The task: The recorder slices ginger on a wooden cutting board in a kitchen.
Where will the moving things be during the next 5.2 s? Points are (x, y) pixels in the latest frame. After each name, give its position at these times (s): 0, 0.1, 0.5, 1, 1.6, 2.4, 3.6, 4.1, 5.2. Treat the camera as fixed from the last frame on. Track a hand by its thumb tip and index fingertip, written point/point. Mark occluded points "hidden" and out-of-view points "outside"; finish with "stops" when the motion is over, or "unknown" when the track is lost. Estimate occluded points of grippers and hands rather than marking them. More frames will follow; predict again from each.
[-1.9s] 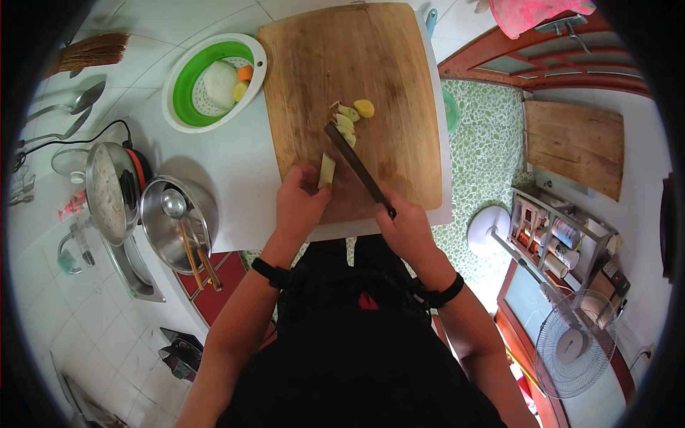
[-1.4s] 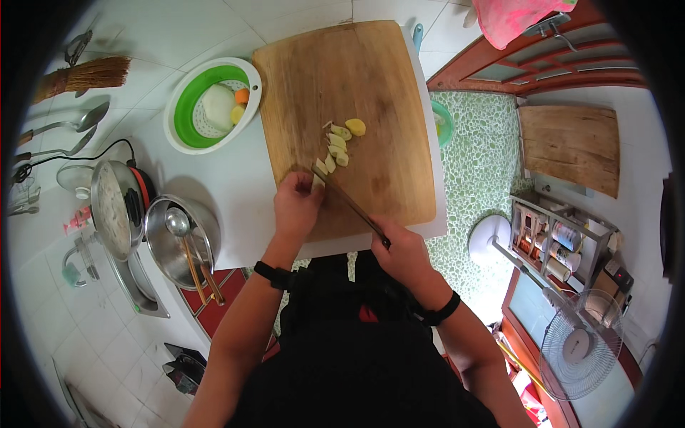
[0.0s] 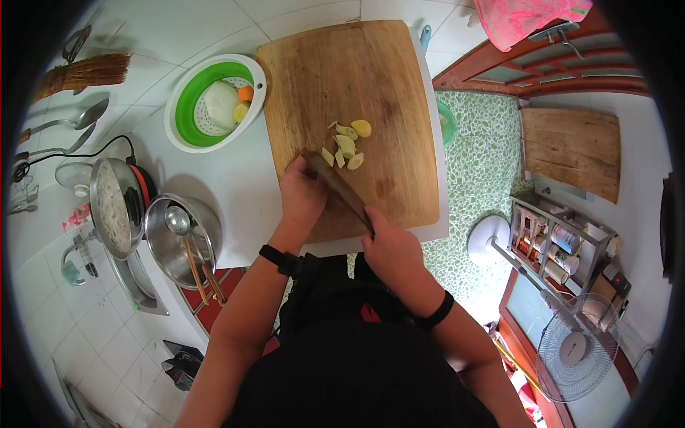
kitchen cleaver: (340, 188) (342, 182) (360, 177) (357, 207) (373, 204) (378, 182) (379, 184) (367, 184) (394, 181)
pale scallion stalk: hidden hidden (323, 167) (320, 165) (310, 164) (331, 140) (332, 171) (323, 171) (345, 185)
left hand: (326, 172)/(319, 166) (326, 174)/(317, 171) (322, 175)/(315, 173) (319, 176)/(309, 168) (314, 176)/(305, 173) (327, 146)/(329, 136) (330, 176)/(333, 162) (320, 172)/(320, 164) (340, 185)/(351, 179)
right hand: (367, 232)/(370, 211) (367, 226)/(369, 208) (377, 220)/(377, 204) (380, 242)/(380, 222) (393, 244)/(395, 226) (386, 224)/(390, 207) (386, 229)/(391, 210) (388, 222)/(390, 199) (402, 226)/(408, 207)

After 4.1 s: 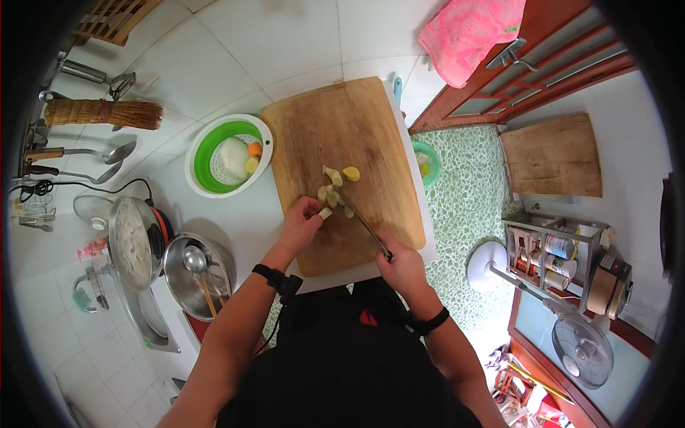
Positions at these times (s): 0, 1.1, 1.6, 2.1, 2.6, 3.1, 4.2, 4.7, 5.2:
kitchen cleaver: (362, 221) (385, 217) (344, 231) (336, 233) (334, 224) (336, 235) (352, 228) (350, 227) (351, 235)
pale scallion stalk: (323, 214) (343, 225) (311, 214) hidden hidden hidden (297, 206) (243, 160) hidden
left hand: (321, 216)/(321, 209) (339, 225)/(348, 219) (316, 219)/(307, 216) (312, 221)/(309, 216) (319, 221)/(315, 221) (317, 220)/(312, 218) (302, 210)/(292, 209) (237, 160)/(233, 157) (258, 190)/(258, 187)
right hand: (382, 252)/(383, 233) (396, 256)/(399, 239) (371, 263)/(370, 244) (365, 267)/(364, 246) (362, 256)/(361, 239) (367, 264)/(364, 246) (372, 259)/(372, 244) (372, 258)/(370, 243) (374, 264)/(373, 249)

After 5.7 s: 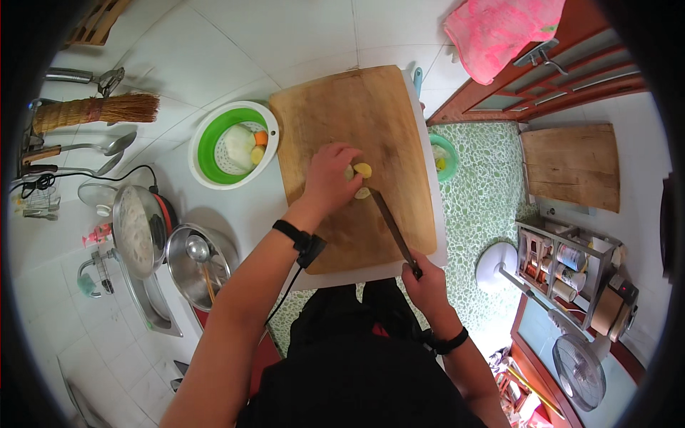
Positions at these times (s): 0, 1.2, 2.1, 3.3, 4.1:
kitchen cleaver: (393, 228) (360, 232) (355, 242) (354, 244) (366, 232)
peeled yellow ginger chunk: (363, 170) (326, 212) (338, 215) stops
left hand: (353, 170)/(353, 153) (328, 215)/(320, 214) (334, 220)/(336, 227) (335, 223)/(340, 226) (346, 219)/(335, 220)
right hand: (406, 266)/(409, 250) (383, 267)/(381, 251) (381, 276)/(382, 258) (382, 282)/(382, 262) (385, 267)/(385, 253)

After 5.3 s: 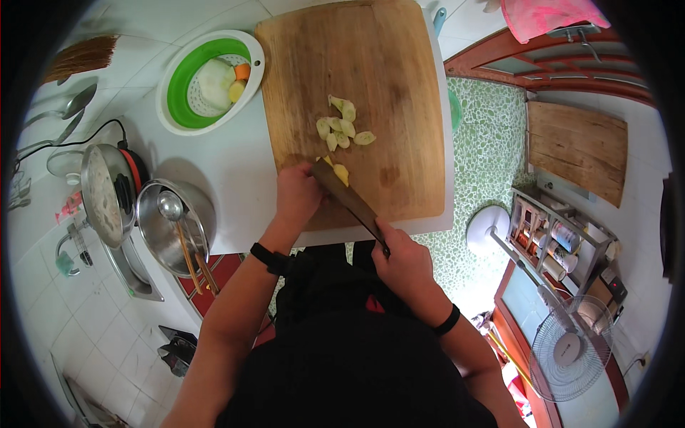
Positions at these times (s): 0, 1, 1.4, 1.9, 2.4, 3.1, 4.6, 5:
right hand: (379, 244)/(380, 221) (374, 235)/(376, 213) (385, 249)/(384, 224) (379, 242)/(380, 220) (387, 248)/(384, 224) (382, 241)/(381, 219) (381, 240)/(378, 220) (379, 230)/(377, 212)

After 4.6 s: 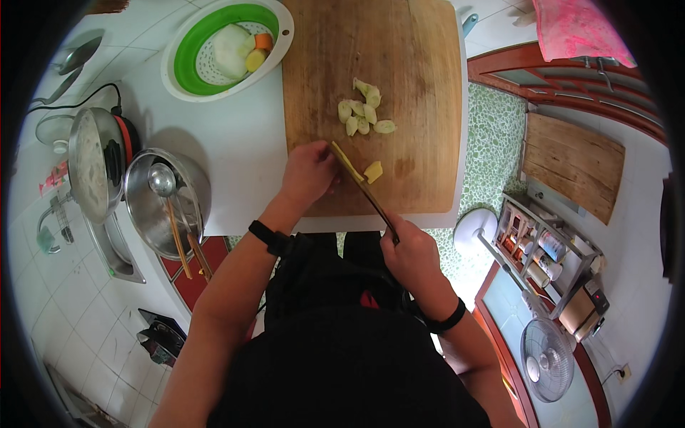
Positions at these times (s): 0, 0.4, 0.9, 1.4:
kitchen cleaver: (363, 187) (368, 179) (405, 180) (359, 188)
yellow ginger end slice: (374, 171) (374, 171) (380, 171) (305, 147)
left hand: (335, 154)/(338, 163) (337, 152)/(336, 163) (378, 176)/(369, 162) (298, 145)/(298, 141)
right hand: (388, 232)/(387, 212) (387, 222)/(386, 203) (414, 228)/(416, 209) (385, 229)/(382, 211)

